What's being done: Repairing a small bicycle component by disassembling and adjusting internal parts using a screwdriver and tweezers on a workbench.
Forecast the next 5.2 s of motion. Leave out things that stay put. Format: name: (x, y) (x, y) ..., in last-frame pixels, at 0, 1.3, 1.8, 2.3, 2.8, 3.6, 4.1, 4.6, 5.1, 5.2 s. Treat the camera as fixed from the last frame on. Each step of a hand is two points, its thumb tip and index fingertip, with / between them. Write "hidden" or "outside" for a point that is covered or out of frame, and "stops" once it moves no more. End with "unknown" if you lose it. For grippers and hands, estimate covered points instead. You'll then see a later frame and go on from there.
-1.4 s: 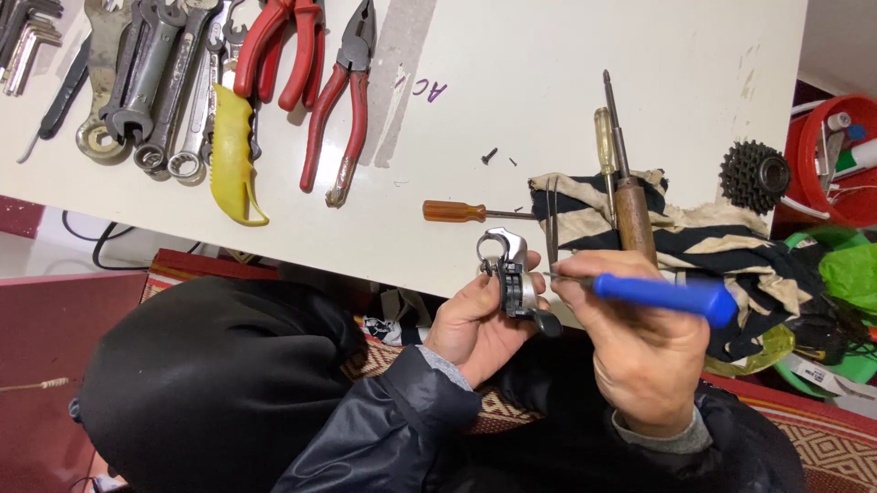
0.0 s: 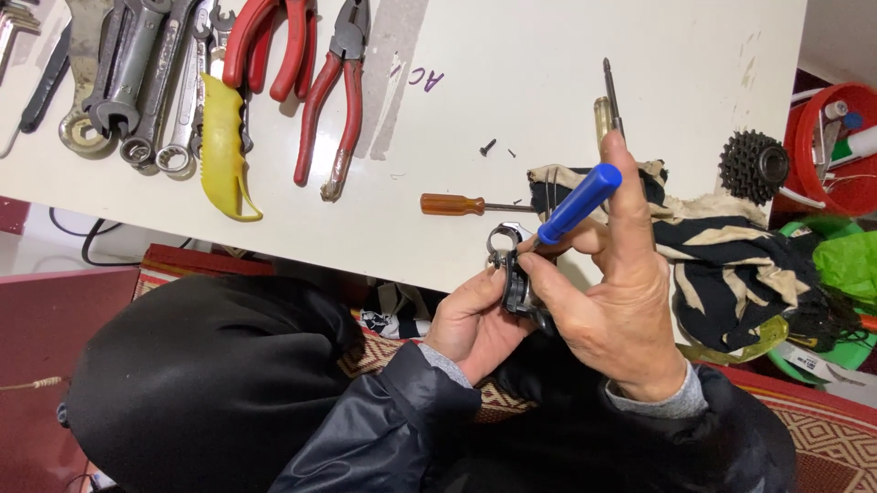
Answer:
black and silver bicycle shifter: (514, 277) (520, 270) (537, 272) (530, 283) (532, 277) (518, 280) stops
blue-handled screwdriver: (565, 219) (582, 251) (620, 228) (588, 222) (631, 224) (626, 259) (599, 272) (575, 272) (570, 277) (561, 281)
left hand: (503, 271)/(537, 242) (509, 269)/(534, 248) (531, 284)/(528, 256) (509, 292)/(518, 257) (509, 272)/(529, 254) (497, 274)/(521, 280) (498, 271)/(523, 277) (499, 271)/(526, 274) stops
right hand: (527, 258)/(617, 141) (536, 267)/(547, 242) (567, 256)/(581, 234) (562, 266)/(577, 249) (580, 264)/(602, 235) (599, 262)/(599, 242) (558, 275)/(568, 252) (533, 276)/(542, 255) (529, 281)/(540, 258) (525, 280)/(531, 262)

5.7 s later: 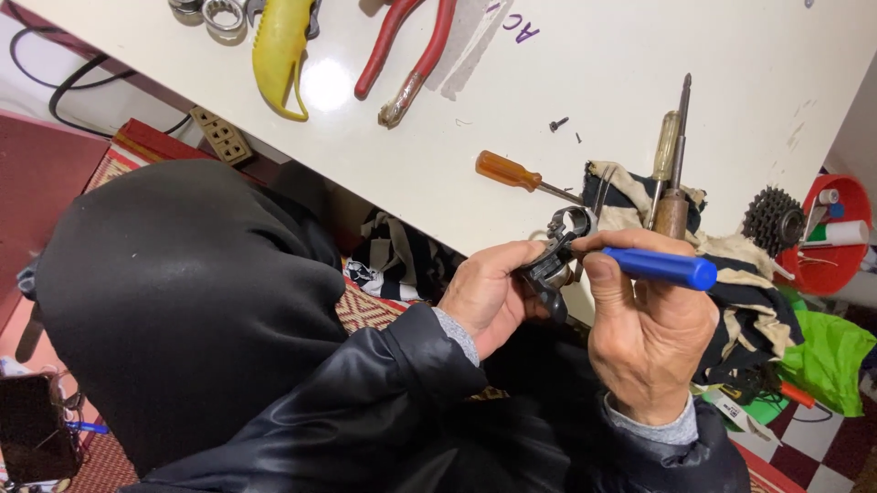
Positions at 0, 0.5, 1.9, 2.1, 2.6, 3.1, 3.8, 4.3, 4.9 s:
black and silver bicycle shifter: (552, 260) (557, 268) (578, 270) (576, 267) (572, 269) (570, 269) (583, 269) (569, 267) (562, 267)
blue-handled screwdriver: (637, 262) (642, 269) (654, 290) (656, 291) (651, 288) (651, 288) (670, 291) (650, 286) (640, 288)
left hand: (545, 248)/(560, 254) (546, 258)/(559, 264) (560, 266)/(561, 243) (559, 264)/(560, 240) (553, 264)/(556, 242) (553, 265)/(554, 241) (564, 267)/(567, 242) (552, 264)/(554, 239) (543, 263)/(548, 237)
right hand: (596, 254)/(608, 239) (603, 259)/(613, 252) (653, 280)/(636, 272) (657, 280)/(637, 273) (648, 278)/(626, 271) (644, 279)/(624, 273) (674, 284)/(650, 273) (644, 276)/(624, 269) (635, 276)/(615, 270)

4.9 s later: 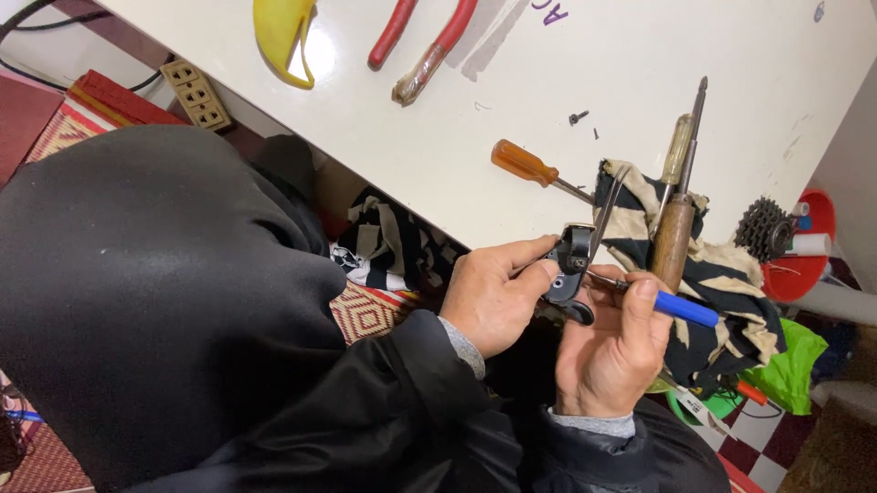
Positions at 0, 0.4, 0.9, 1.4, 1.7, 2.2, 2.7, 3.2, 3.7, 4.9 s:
blue-handled screwdriver: (654, 297) (685, 314) (736, 335) (704, 323) (689, 316) (685, 313) (697, 320) (693, 319) (696, 320) (699, 333)
left hand: (552, 265)/(556, 237) (561, 256)/(581, 241) (553, 254)/(574, 248) (559, 258)/(584, 267) (560, 258)/(586, 261) (561, 254)/(583, 262) (566, 257)/(590, 264) (566, 255)/(595, 267) (567, 258)/(596, 279) (566, 262)/(582, 265)
right hand: (650, 285)/(628, 277) (668, 291)/(661, 285) (727, 317)/(720, 303) (705, 310)/(688, 294) (697, 310)/(677, 295) (696, 310)/(669, 291) (711, 322)/(683, 297) (705, 323)/(683, 295) (711, 324)/(687, 297) (698, 326)/(686, 305)

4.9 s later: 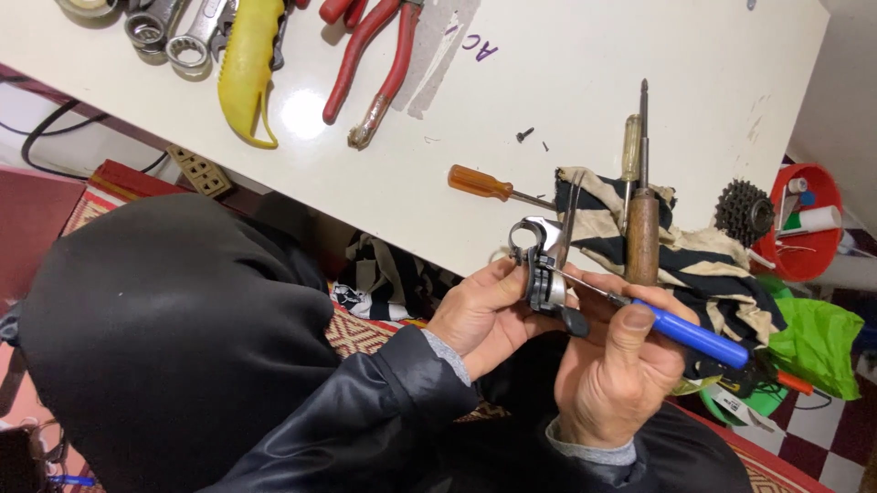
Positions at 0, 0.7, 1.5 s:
blue-handled screwdriver: (650, 315) (634, 317) (671, 308)
right hand: (642, 308)/(638, 291) (621, 309)/(623, 293) (670, 292)/(665, 283)

